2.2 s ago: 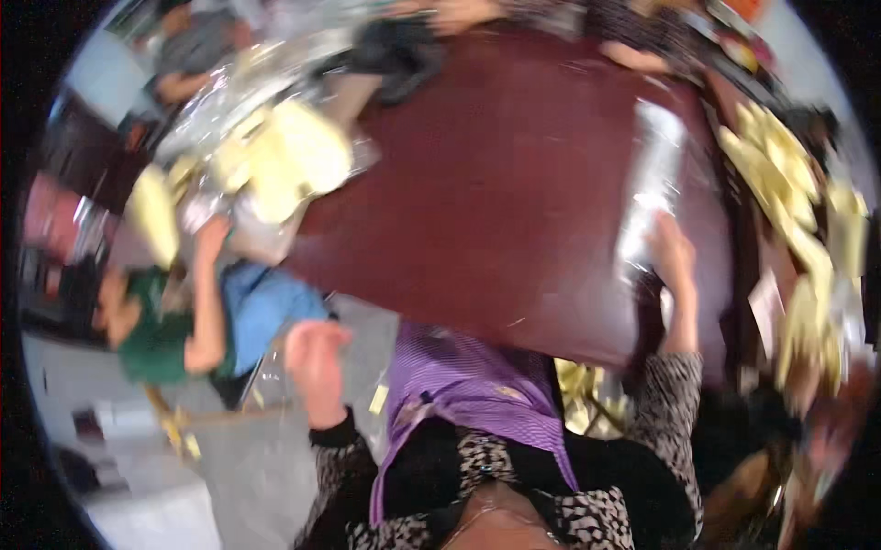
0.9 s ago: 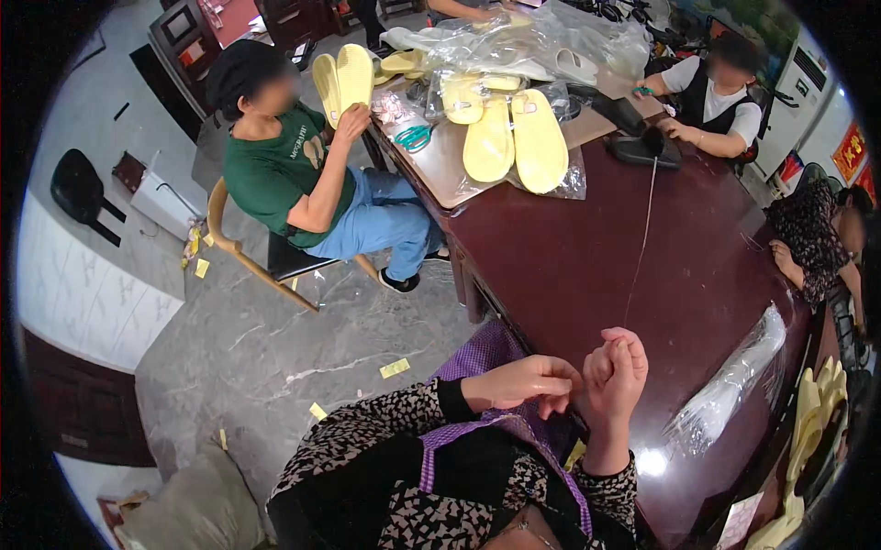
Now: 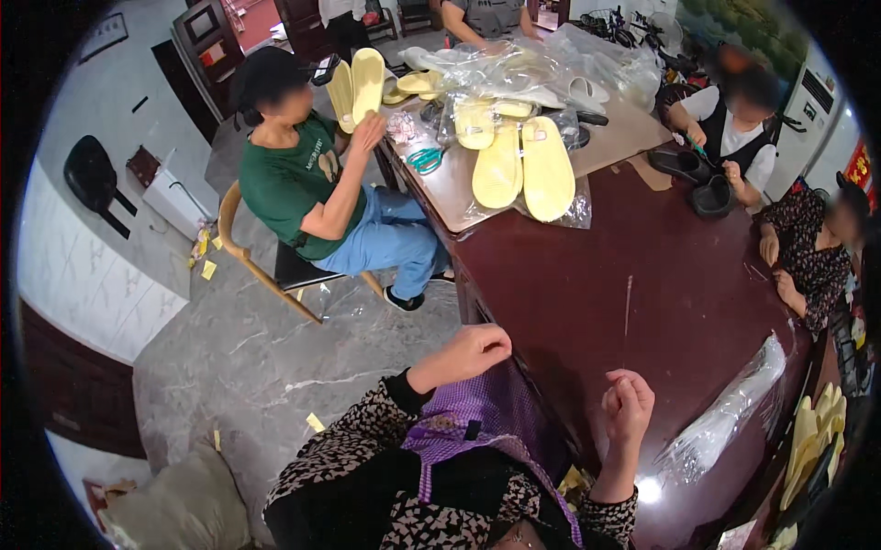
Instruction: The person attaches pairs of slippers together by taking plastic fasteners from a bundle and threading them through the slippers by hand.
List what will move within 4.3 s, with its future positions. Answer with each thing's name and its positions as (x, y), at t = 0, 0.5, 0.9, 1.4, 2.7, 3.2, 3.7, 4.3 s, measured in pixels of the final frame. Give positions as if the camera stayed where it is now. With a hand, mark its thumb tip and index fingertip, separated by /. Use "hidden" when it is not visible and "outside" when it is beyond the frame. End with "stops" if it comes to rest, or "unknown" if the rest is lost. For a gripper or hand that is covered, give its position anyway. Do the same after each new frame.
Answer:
thin clear plastic fastener: (626, 316) (639, 316) (647, 313) (640, 310) (635, 312) (643, 309) (651, 320) (663, 326)
left hand: (508, 356)/(506, 351) (508, 348)/(506, 343) (510, 341)/(507, 338) (511, 341)/(511, 338) (503, 340)/(503, 336) (500, 335)/(497, 331) (488, 329)/(487, 326) (480, 309)/(481, 298)
right hand: (625, 377)/(613, 375) (628, 376)/(617, 374) (632, 373)/(620, 372) (628, 371)/(618, 369) (625, 373)/(614, 372) (627, 369)/(615, 364) (633, 367)/(622, 366) (635, 369)/(629, 368)

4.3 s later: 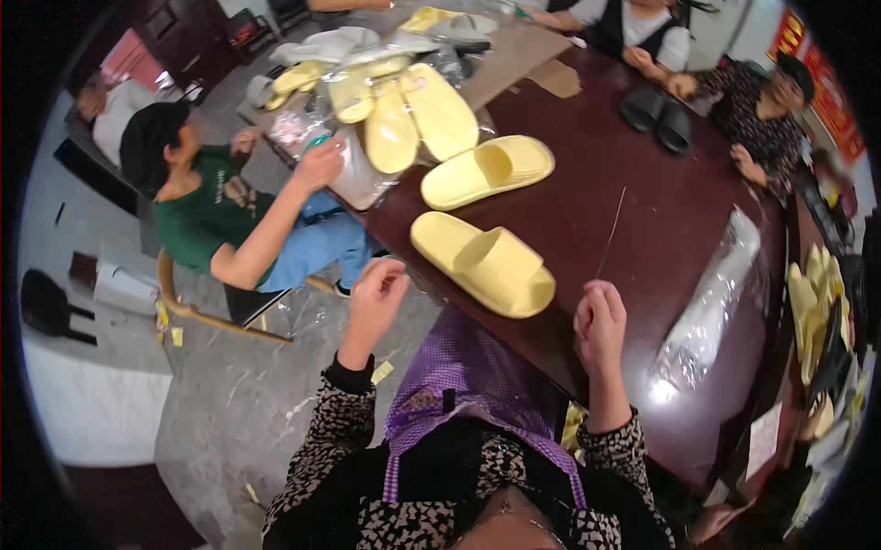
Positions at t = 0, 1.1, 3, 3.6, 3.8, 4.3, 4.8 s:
yellow slipper: (487, 170) (474, 169) (533, 262) stops
yellow slipper: (485, 264) (526, 217) (587, 281) stops
thin clear plastic fastener: (611, 235) hidden (548, 394) (572, 328) (572, 320) (573, 310) (574, 299)
left hand: (409, 278)/(407, 267) (507, 189)/(504, 187) (513, 391)/(525, 386) (545, 341)/(554, 332) (548, 334)/(554, 327) (584, 333)/(584, 330) (563, 297)/(559, 294)
right hand: (596, 288)/(589, 289) (594, 282)/(588, 280) (584, 367)/(588, 377) (599, 307)/(603, 315) (598, 303)/(602, 312) (600, 289)/(604, 301) (598, 288)/(603, 299)

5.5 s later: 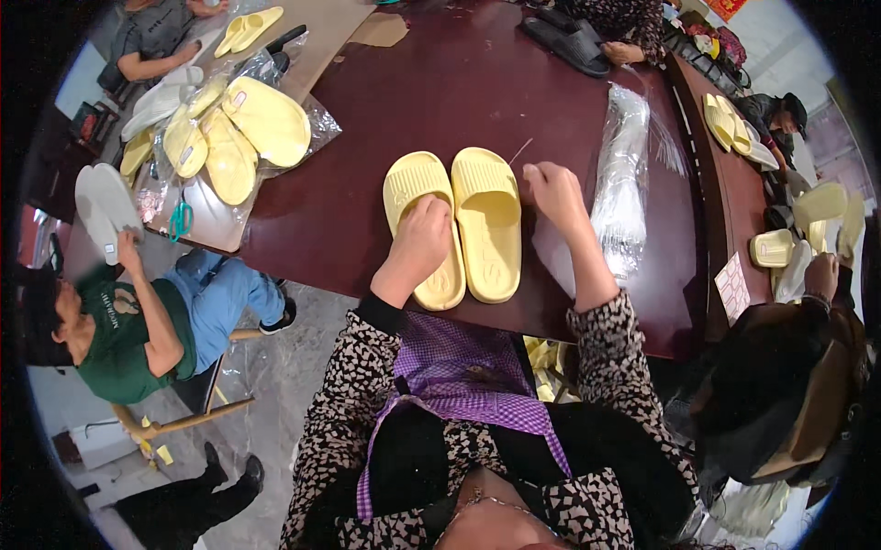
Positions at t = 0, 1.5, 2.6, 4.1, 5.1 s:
thin clear plastic fastener: (518, 155) (443, 148) (447, 154) (443, 169) (443, 163)
left hand: (449, 221)/(447, 217) (435, 167)/(439, 162) (436, 160)/(441, 161) (440, 167)/(439, 170) (444, 166)/(445, 168)
right hand: (528, 166)/(533, 175) (451, 149)/(449, 150) (462, 162)/(460, 158) (455, 171)/(454, 170) (464, 163)/(463, 162)

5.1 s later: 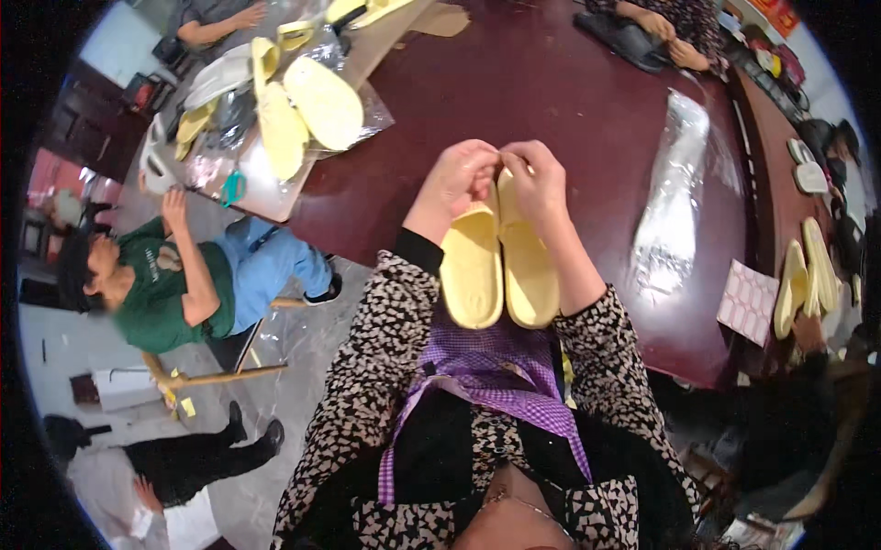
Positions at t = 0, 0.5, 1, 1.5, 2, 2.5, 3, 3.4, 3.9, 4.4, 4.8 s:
yellow slipper: (471, 254) (477, 239) (514, 232) hidden hidden hidden hidden hidden hidden hidden hidden
yellow slipper: (527, 258) (542, 239) (583, 209) hidden hidden hidden hidden hidden hidden hidden hidden
light gray slipper: hidden hidden hidden hidden hidden hidden hidden hidden (251, 180) (251, 180) (390, 198)
thin clear plastic fastener: hidden hidden hidden hidden hidden (608, 293) (595, 285) (381, 257) (432, 246) hidden hidden
left hand: (498, 156)/(499, 158) (441, 151)/(442, 133) (398, 203)/(401, 192) (394, 201)/(397, 191) (393, 201)/(396, 191) (553, 296)/(564, 284) (551, 323)/(560, 321) (406, 287)/(412, 281) (431, 293)/(441, 290) (323, 207)/(309, 191) (383, 203)/(380, 196)
right hand: (518, 156)/(517, 154) (535, 252)/(538, 235) (554, 219)/(555, 220) (831, 214)/(823, 201) (653, 270)/(660, 264) (595, 344)/(603, 335) (654, 274)/(660, 256) (658, 225)/(664, 201) (481, 318)/(469, 305) (604, 250)/(594, 246) (655, 233)/(643, 227)

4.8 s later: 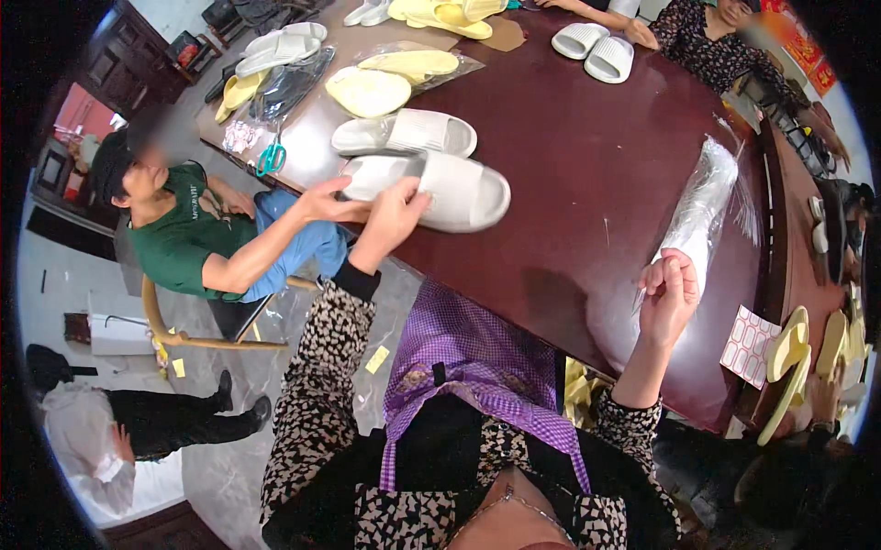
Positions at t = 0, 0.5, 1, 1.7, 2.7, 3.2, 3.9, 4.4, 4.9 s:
light gray slipper: (406, 135) (406, 135) (429, 149) (499, 229) (492, 214) stops
light gray slipper: (429, 191) (415, 187) (433, 203) (563, 237) (548, 226) stops
thin clear plastic fastener: hidden hidden (670, 223) hidden (639, 208) (461, 236) hidden hidden hidden
left hand: (421, 195)/(419, 188) (394, 171)/(392, 160) (425, 169)/(424, 161) (540, 237)/(536, 229) (542, 312)/(533, 305) (527, 343)/(516, 335) (484, 354)/(483, 345) (511, 345)/(514, 340) (523, 253)/(521, 250)
right hand: (675, 259)/(665, 252) (655, 238)/(646, 234) (652, 241)/(643, 239) (649, 245)/(643, 251) (594, 254)/(574, 248) (560, 268)/(542, 254) (540, 295)/(540, 273) (573, 316)/(579, 296) (569, 221)/(576, 207)

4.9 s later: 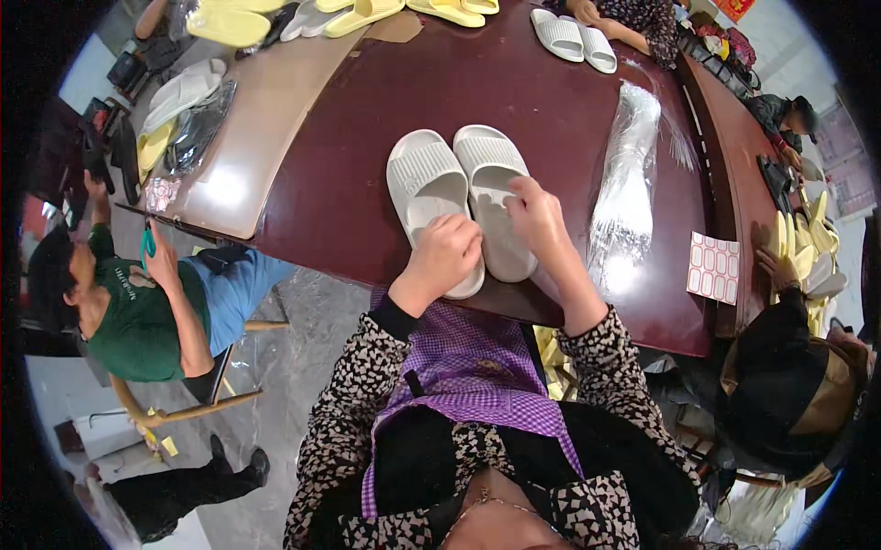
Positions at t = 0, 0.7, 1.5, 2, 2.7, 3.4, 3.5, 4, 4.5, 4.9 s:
light gray slipper: (432, 203) (432, 203) (439, 214) (427, 200) (446, 251) stops
thin clear plastic fastener: hidden (491, 142) (404, 147) (418, 109) (438, 136) (447, 149) (448, 149) (448, 152) (450, 152) (457, 156)
left hand: (476, 238)/(474, 236) (464, 210)/(463, 206) (467, 209)/(469, 205) (455, 202)/(457, 187) (445, 155)/(446, 156) (441, 148)/(445, 151) (442, 146)/(446, 149) (444, 149)/(445, 150) (442, 154)/(445, 152) (449, 162)/(454, 160)
right hand: (513, 197)/(516, 182) (511, 132)/(517, 137) (416, 146)/(422, 146) (421, 113)/(424, 118) (445, 136)/(445, 139) (458, 152)/(457, 154) (459, 153)/(457, 156) (459, 154)/(459, 155) (458, 154)/(457, 153) (466, 155)/(461, 153)

